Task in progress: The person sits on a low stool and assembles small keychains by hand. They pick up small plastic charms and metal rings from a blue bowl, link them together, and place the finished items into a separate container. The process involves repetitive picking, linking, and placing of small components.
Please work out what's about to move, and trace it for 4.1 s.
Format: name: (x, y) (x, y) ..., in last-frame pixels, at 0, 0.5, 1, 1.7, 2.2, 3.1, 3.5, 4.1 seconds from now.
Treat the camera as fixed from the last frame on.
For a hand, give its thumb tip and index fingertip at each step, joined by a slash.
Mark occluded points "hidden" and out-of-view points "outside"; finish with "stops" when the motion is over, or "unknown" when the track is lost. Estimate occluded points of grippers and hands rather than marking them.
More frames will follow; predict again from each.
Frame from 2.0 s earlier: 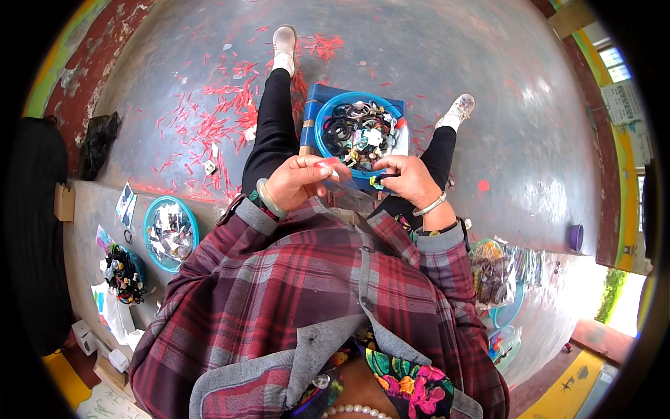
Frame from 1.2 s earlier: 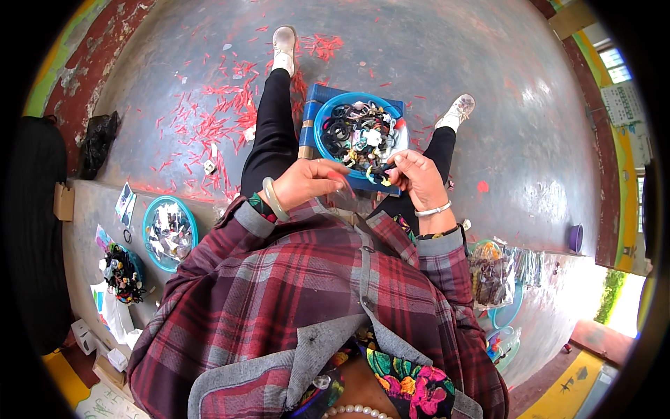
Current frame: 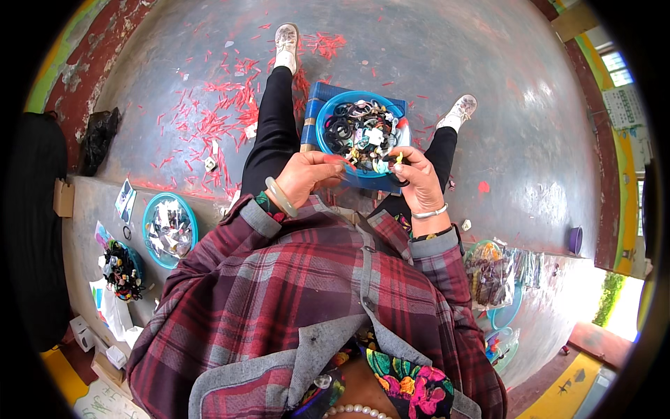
black hair ties with yellow charms: (397, 169) (356, 177) (358, 181) (359, 190) (355, 188) (348, 197) (345, 186) (346, 189)
left hand: (337, 164)/(345, 164) (344, 172)/(347, 169) (344, 172)/(349, 174) (347, 173)/(354, 180) (344, 171)/(352, 179) (346, 177)/(353, 186) (340, 167)/(348, 177) (342, 166)/(351, 174)
right hand: (397, 166)/(393, 152) (364, 179)/(361, 164) (363, 179)/(362, 168) (365, 183)/(364, 181) (358, 178)/(358, 171) (353, 190)/(353, 181) (353, 186)/(352, 174) (364, 172)/(364, 171)

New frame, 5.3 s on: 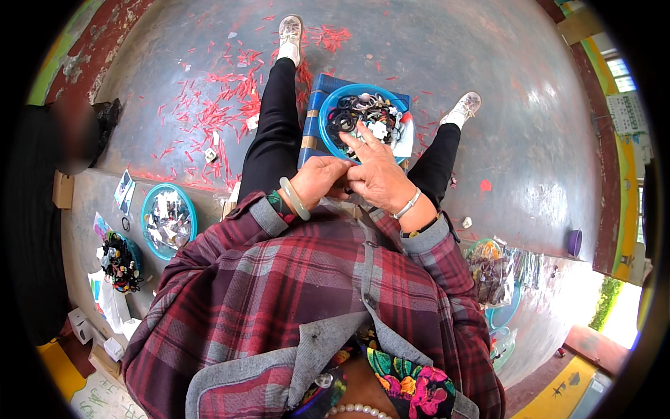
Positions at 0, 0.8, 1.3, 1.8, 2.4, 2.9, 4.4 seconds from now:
small clear plastic bag: (344, 190) (345, 165) (355, 166) (357, 158) (364, 152) (364, 134) (366, 175)
black hair ties with yellow charms: (344, 190) (345, 165) (355, 165) (358, 162) (365, 155) (364, 138) (365, 181)
thin red peel-off strip: hidden (351, 146) (358, 146) (357, 136) (361, 129) (352, 112) (376, 150)
left hand: (346, 162)/(355, 172) (338, 143)/(352, 144) (349, 166)/(356, 163) (351, 150)/(356, 158) (362, 149)/(368, 151) (350, 130)/(358, 133) (364, 154)/(376, 158)
right hand: (354, 180)/(354, 178) (359, 157)/(358, 154) (363, 156)/(363, 155) (368, 158)/(365, 159) (379, 151)/(379, 153) (384, 158)/(381, 161) (385, 165)/(385, 158)

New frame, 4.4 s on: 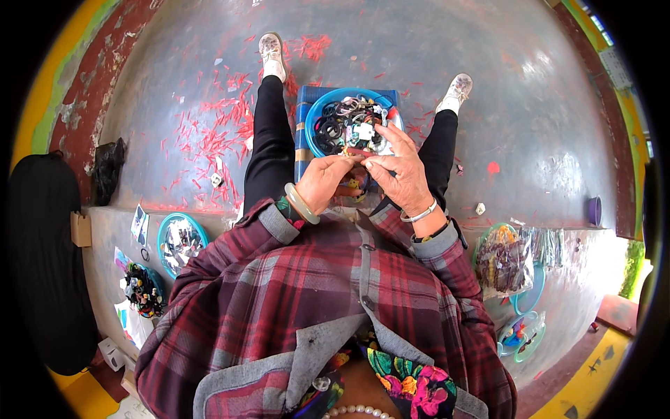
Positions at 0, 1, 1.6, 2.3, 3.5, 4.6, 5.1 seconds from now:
small clear plastic bag: (354, 179) (354, 183) (357, 185) (355, 201) (353, 191) (349, 198) (350, 198)
black hair ties with yellow charms: (354, 185) (355, 187) (357, 188) (354, 204) (350, 195) (344, 204) (345, 204)
thin red peel-off strip: (359, 153) (359, 154) (362, 155) hidden (366, 166) (355, 168) hidden
left hand: (348, 159)/(363, 160) (351, 161)/(365, 167) (351, 160)/(365, 164) (356, 176)/(362, 182) (353, 191)/(357, 188) (343, 189)/(350, 184) (340, 193)/(348, 186)
right hand: (370, 167)/(370, 159) (368, 173)/(365, 169) (369, 172)/(368, 164) (362, 191)/(359, 190) (363, 178)/(358, 179) (361, 179)/(356, 177) (364, 187)/(358, 177)

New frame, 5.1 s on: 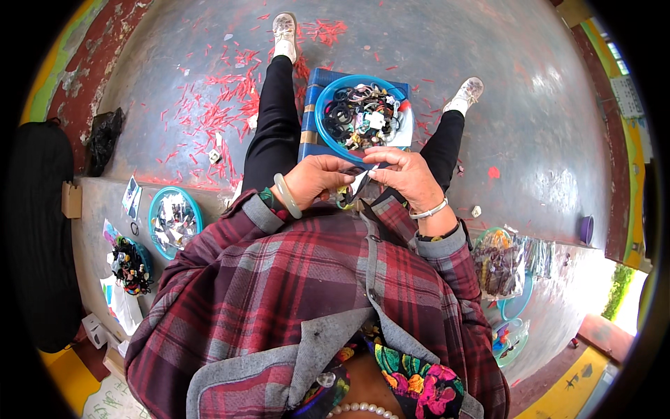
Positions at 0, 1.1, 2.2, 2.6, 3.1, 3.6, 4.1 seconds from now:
left hand: (347, 179)/(355, 173) (345, 163)/(356, 172) (346, 163)/(358, 166) (348, 169)/(360, 167) (350, 170)/(361, 171) (348, 169)/(360, 175) (353, 178)/(362, 177)

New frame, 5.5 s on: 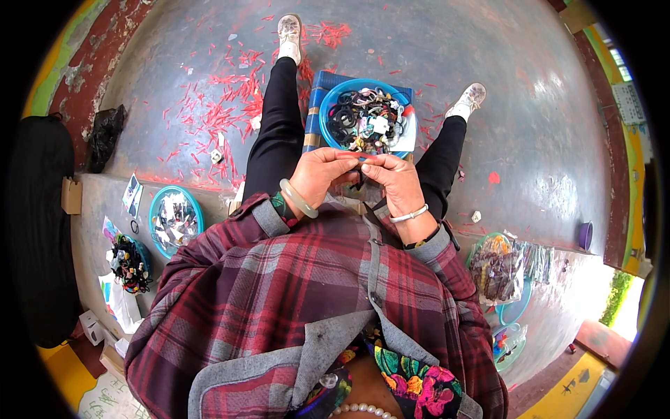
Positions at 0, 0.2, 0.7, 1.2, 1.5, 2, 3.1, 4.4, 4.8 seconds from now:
small clear plastic bag: (354, 178) (354, 177) (356, 173) (356, 175) (355, 172) (356, 178) (359, 184) (358, 192) (358, 190)
left hand: (349, 158)/(356, 157) (349, 157)/(356, 158) (347, 153)/(356, 152) (345, 151)/(356, 154) (343, 152)/(354, 153) (356, 164)/(364, 160) (360, 171)/(366, 163) stops
right hand: (366, 167)/(365, 163) (367, 166)/(365, 163) (369, 164)/(366, 162) (371, 162)/(370, 165) (379, 159)/(377, 161) (366, 163)/(366, 156) stops

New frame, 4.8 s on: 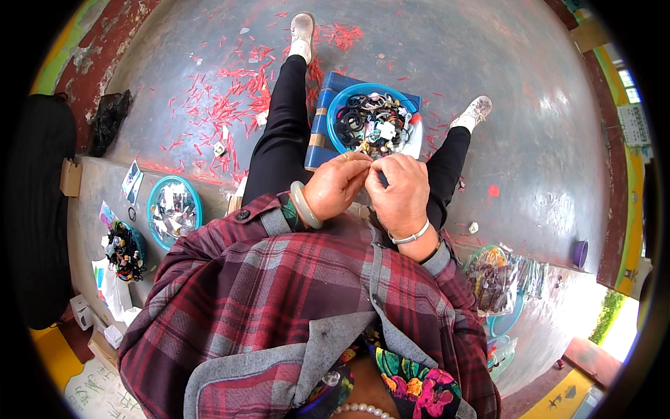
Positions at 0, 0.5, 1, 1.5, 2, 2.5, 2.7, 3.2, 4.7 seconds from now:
small clear plastic bag: (362, 194) (363, 172) (356, 179) (362, 182) (359, 185) (364, 176) (370, 170) (368, 180) (368, 190)
black hair ties with yellow charms: hidden (361, 177) (354, 181) (360, 185) (357, 187) (361, 184) (364, 179) (367, 186) (367, 196)
left hand: (367, 174)/(374, 164) (354, 161)/(367, 160) (348, 160)/(361, 162) (353, 164)/(365, 167) (353, 163)/(365, 167) (344, 151)/(358, 154) (343, 145)/(358, 149) (350, 153)/(365, 153) (357, 160)/(369, 166)
right hand: (377, 169)/(381, 171) (446, 164)/(446, 165) (472, 200)/(470, 202) (465, 213)/(471, 212) (481, 208)/(477, 210) (473, 184)/(467, 184) (414, 173)/(411, 155) (381, 171)/(380, 166) (382, 175)/(376, 173)

